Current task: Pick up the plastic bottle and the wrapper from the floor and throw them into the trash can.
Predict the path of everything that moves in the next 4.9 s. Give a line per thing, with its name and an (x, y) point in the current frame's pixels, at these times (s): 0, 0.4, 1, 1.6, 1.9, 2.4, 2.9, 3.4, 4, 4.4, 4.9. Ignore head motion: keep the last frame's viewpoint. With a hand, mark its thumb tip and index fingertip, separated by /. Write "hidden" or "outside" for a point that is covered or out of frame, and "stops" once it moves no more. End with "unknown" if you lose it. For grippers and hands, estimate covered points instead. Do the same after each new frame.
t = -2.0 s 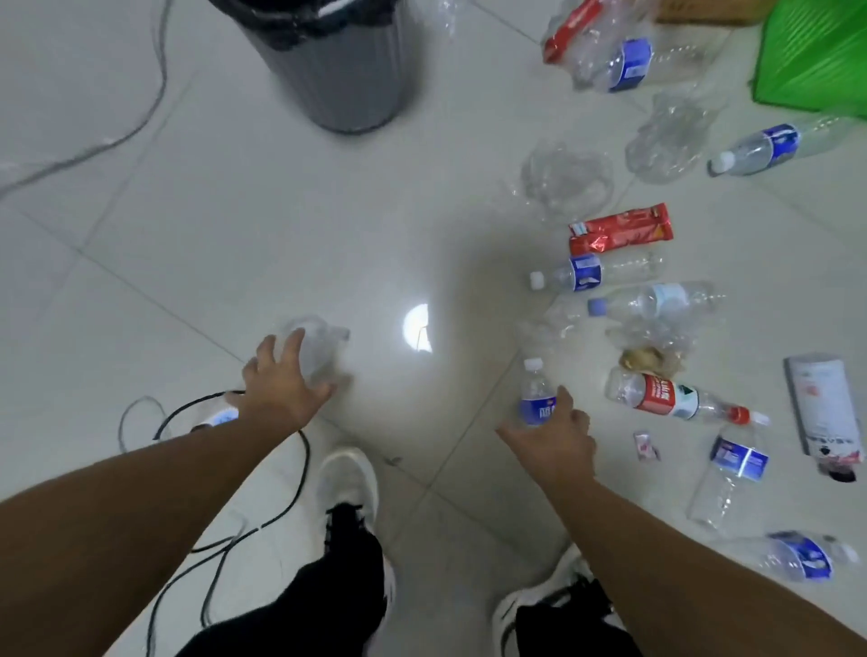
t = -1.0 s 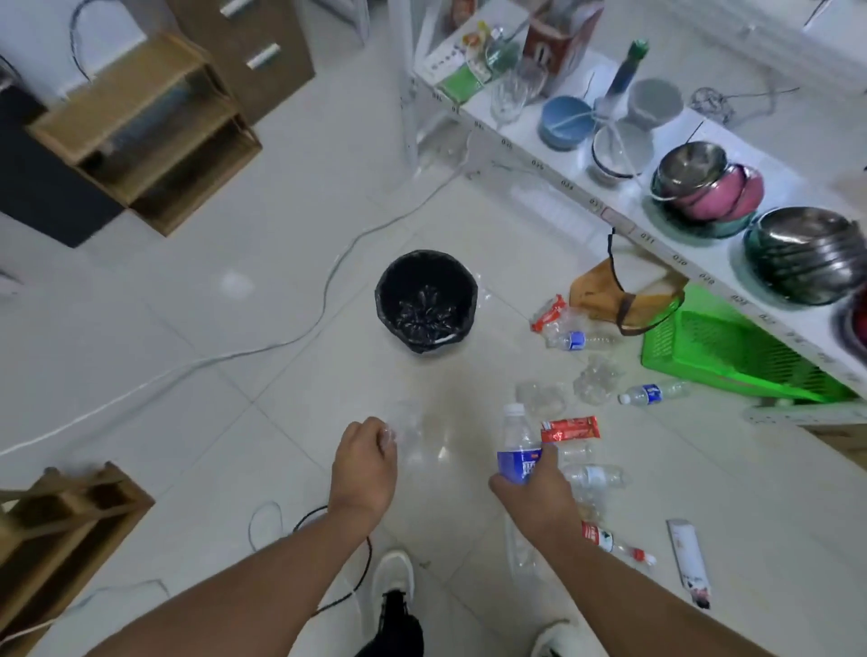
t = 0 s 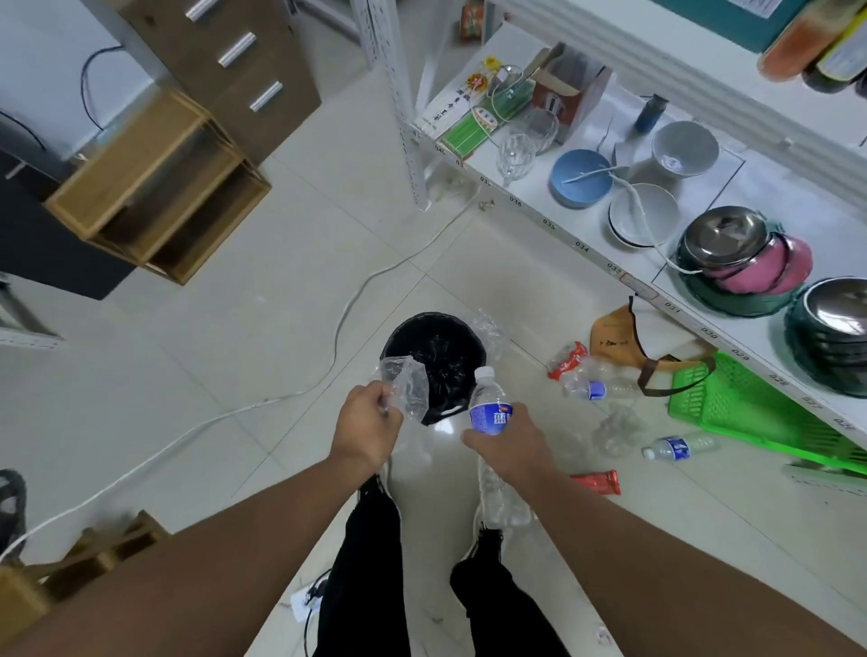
crumpled clear plastic wrapper: (405, 385) (413, 367) (446, 356) stops
clear water bottle with blue label: (494, 440) (441, 375) hidden hidden hidden hidden hidden hidden hidden hidden hidden
crumpled clear plastic bag: (557, 449) (557, 449) (557, 449) (557, 449) (557, 449) (557, 449) (557, 449) (563, 451) (555, 461) (528, 451) (410, 383)
clear water bottle with blue label: (575, 511) (575, 511) (575, 511) (575, 511) (575, 511) (575, 511) (575, 511) (578, 505) (629, 576) (646, 579) (541, 486)
left hand: (386, 412)/(394, 399) (419, 375)/(411, 349) (450, 414)/(435, 376) (572, 526)/(573, 452) (577, 540)/(585, 467) (585, 554)/(589, 487) (585, 509)/(599, 463) (547, 452)/(569, 447) (554, 470)/(575, 441) (527, 498)/(540, 443) (390, 420)/(387, 380)
right hand: (464, 435)/(496, 420) (444, 367)/(468, 379) (509, 432)/(536, 440) (643, 580)/(658, 608) (636, 643)/outside outside (602, 541)/(610, 570) (565, 499)/(571, 517) (620, 583)/(639, 597) (645, 632)/(671, 629) (515, 506)/(554, 511)

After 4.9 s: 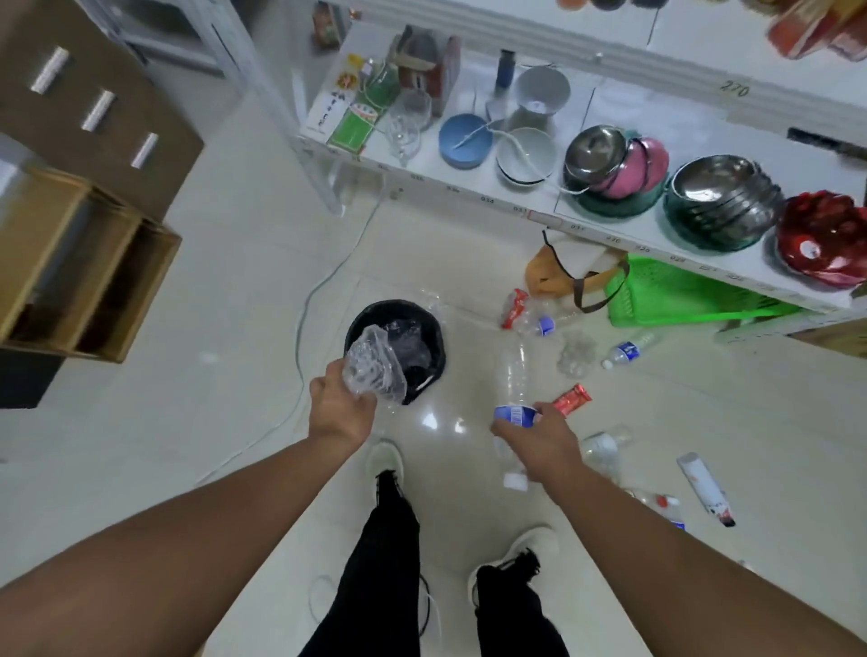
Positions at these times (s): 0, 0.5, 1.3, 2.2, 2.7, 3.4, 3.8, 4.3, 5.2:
crumpled clear plastic bag: (374, 364) (378, 345) (396, 336) stops
clear water bottle with blue label: (515, 409) (417, 360) (409, 359) stops
clear bottle with pale label and blue cap: (603, 444) (603, 444) (603, 444) (603, 444) (603, 444) (619, 446) (618, 449) (660, 448) (531, 483)
clear and yellow snack wrapper: (604, 473) (604, 473) (604, 473) (604, 473) (604, 473) (610, 466) (604, 467) (656, 482) (564, 512)
clear water bottle with blue label: (667, 533) (667, 533) (667, 533) (667, 533) (667, 533) (669, 531) (671, 550) (731, 544) (700, 541)
left hand: (364, 393)/(349, 362) (373, 343)/(347, 327) (445, 391)/(430, 374) (672, 509)/(653, 463) (676, 501)/(653, 445) (618, 472)/(624, 433) (615, 471)/(624, 430) (685, 485)/(663, 418) (595, 539)/(507, 446)
right hand: (492, 422)/(526, 415) (403, 338)/(420, 354) (548, 453)/(562, 463) (720, 613)/(715, 623) (698, 562)/(693, 573) (655, 530)/(684, 533) (659, 543)/(678, 555) (726, 537)/(745, 545) (684, 570)/(706, 536)

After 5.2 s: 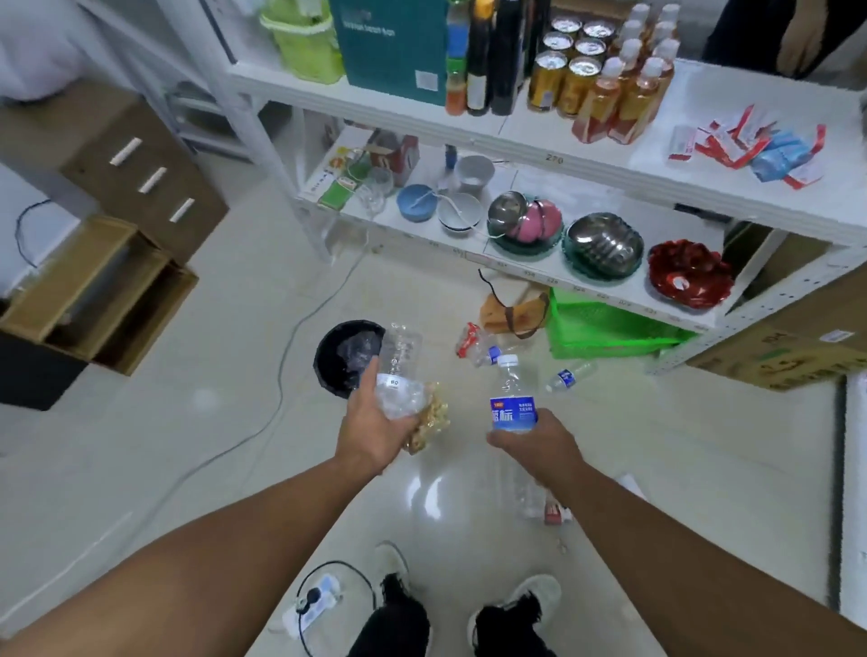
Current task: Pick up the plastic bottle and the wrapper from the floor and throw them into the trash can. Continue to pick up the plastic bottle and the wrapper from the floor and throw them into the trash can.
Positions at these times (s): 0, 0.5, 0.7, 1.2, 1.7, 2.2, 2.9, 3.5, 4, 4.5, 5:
clear bottle with pale label and blue cap: (397, 383) (241, 416) (240, 396) (265, 357) (308, 330) (353, 357) (346, 359) stops
clear and yellow snack wrapper: (428, 417) (283, 445) (282, 422) (303, 387) (329, 357) hidden hidden hidden hidden hidden hidden
clear water bottle with blue label: (515, 431) (378, 426) (377, 403) (362, 353) (358, 349) (370, 363) stops
left hand: (430, 413)/(381, 356) (264, 429)/(219, 398) (257, 408)/(217, 381) (281, 366)/(246, 340) (318, 345)/(305, 333) (357, 372)/(344, 341) (343, 347)/(334, 322) (411, 350)/(398, 328) (458, 358)/(457, 329) (495, 391)/(494, 350) (552, 445)/(547, 399)
right hand: (490, 436)/(516, 425) (350, 433)/(378, 425) (350, 409)/(376, 405) (339, 354)/(359, 353) (339, 345)/(358, 349) (362, 358)/(382, 362) (387, 348)/(407, 351) (463, 390)/(486, 401) (499, 414)/(531, 439) (541, 470)/(577, 500) (602, 542)/(627, 566)

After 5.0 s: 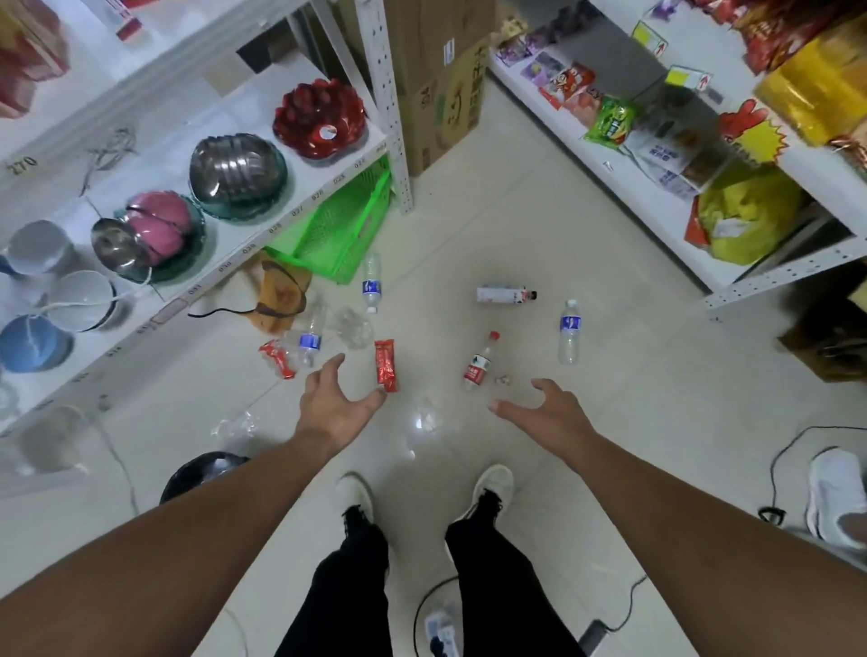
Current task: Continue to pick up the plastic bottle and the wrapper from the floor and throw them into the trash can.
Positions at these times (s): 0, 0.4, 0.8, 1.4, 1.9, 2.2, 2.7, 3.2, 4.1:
long red snack wrapper: (385, 364) (385, 364) (385, 364) (401, 333) (351, 344) (291, 349) (168, 499) (71, 647) (174, 524)
water bottle with red label and cap: (481, 362) (481, 362) (481, 362) (463, 340) (444, 346) (436, 347) (358, 399) (260, 520) (224, 509)
left hand: (385, 388)/(344, 357) (395, 376)/(368, 350) (405, 366)/(385, 348) (400, 343)/(393, 330) (345, 342)/(341, 349) (275, 353)/(279, 357) (137, 517)/(160, 518) outside/(79, 642) (183, 518)/(171, 524)
right hand: (491, 401)/(524, 379) (458, 381)/(489, 371) (453, 364)/(489, 352) (451, 342)/(475, 324) (423, 351)/(447, 314) (408, 352)/(437, 307) (321, 429)/(331, 357) (204, 558)/(225, 486) (184, 522)/(209, 485)

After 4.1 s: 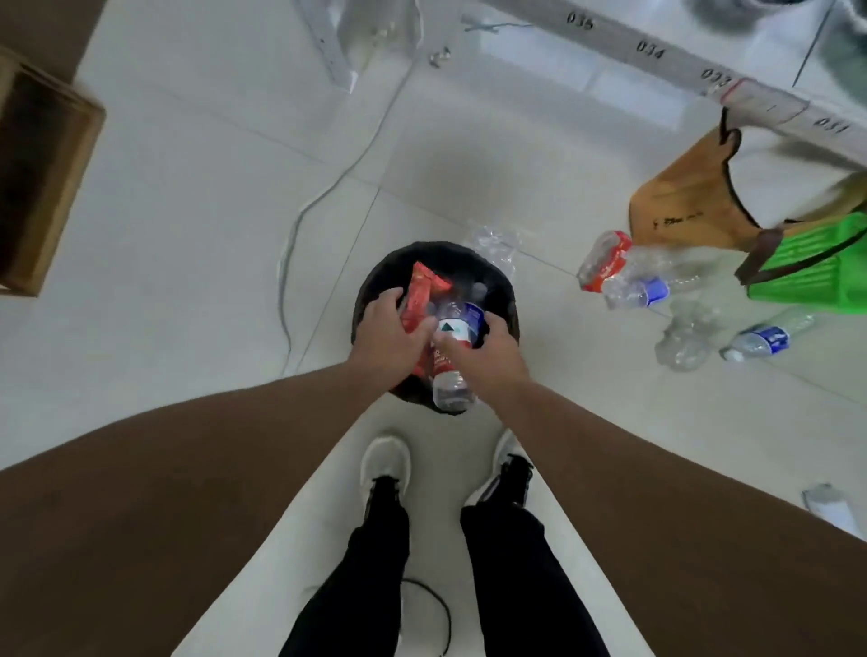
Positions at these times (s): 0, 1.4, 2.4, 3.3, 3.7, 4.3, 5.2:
long red snack wrapper: (419, 306) (405, 291) stops
water bottle with red label and cap: (452, 352) (459, 315) stops
small clear plastic wrapper: hidden hidden hidden hidden (662, 491) (778, 460) outside
small pink candy wrapper: (758, 613) (758, 613) (758, 613) (758, 613) (740, 582) outside hidden
left hand: (434, 317)/(407, 293) (731, 562)/(699, 421) outside (647, 529)/(632, 488) (714, 529)/(700, 515) (861, 518)/(839, 512) unknown
right hand: (438, 331)/(480, 317) outside outside (730, 602)/(748, 596) (721, 576)/(720, 578) outside/(857, 640) unknown

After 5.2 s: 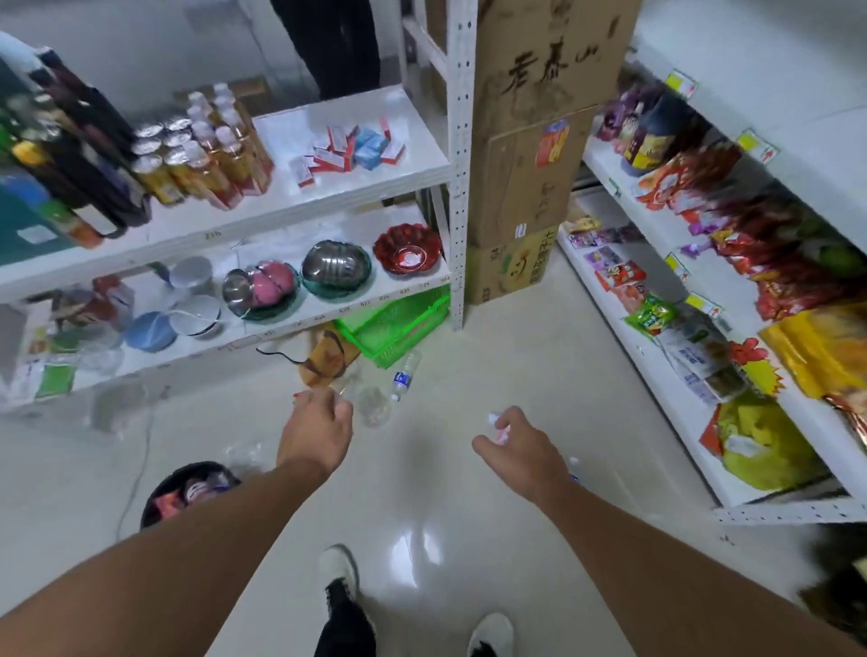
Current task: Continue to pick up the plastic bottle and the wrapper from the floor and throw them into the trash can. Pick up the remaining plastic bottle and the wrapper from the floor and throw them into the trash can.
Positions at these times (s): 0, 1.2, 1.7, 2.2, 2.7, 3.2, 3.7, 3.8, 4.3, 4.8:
small clear plastic wrapper: (339, 393) outside outside (110, 538) (185, 524) (162, 520) hidden hidden hidden hidden
small pink candy wrapper: (501, 433) hidden hidden (146, 466) hidden hidden hidden hidden hidden hidden
left hand: (336, 405)/(335, 419) outside outside (119, 535)/(106, 534) (188, 533)/(189, 528) (164, 528)/(158, 527) (139, 496)/(121, 492) (127, 477)/(108, 473) (114, 463)/(102, 449) (160, 450)/(158, 418)
right hand: (478, 440)/(496, 435) (80, 543)/(71, 545) (102, 487)/(109, 491) (157, 472)/(162, 474) (212, 489)/(214, 487) (203, 484)/(203, 483) (184, 459)/(205, 438) (177, 446)/(202, 424) (170, 440)/(212, 415) (235, 427)/(290, 402)

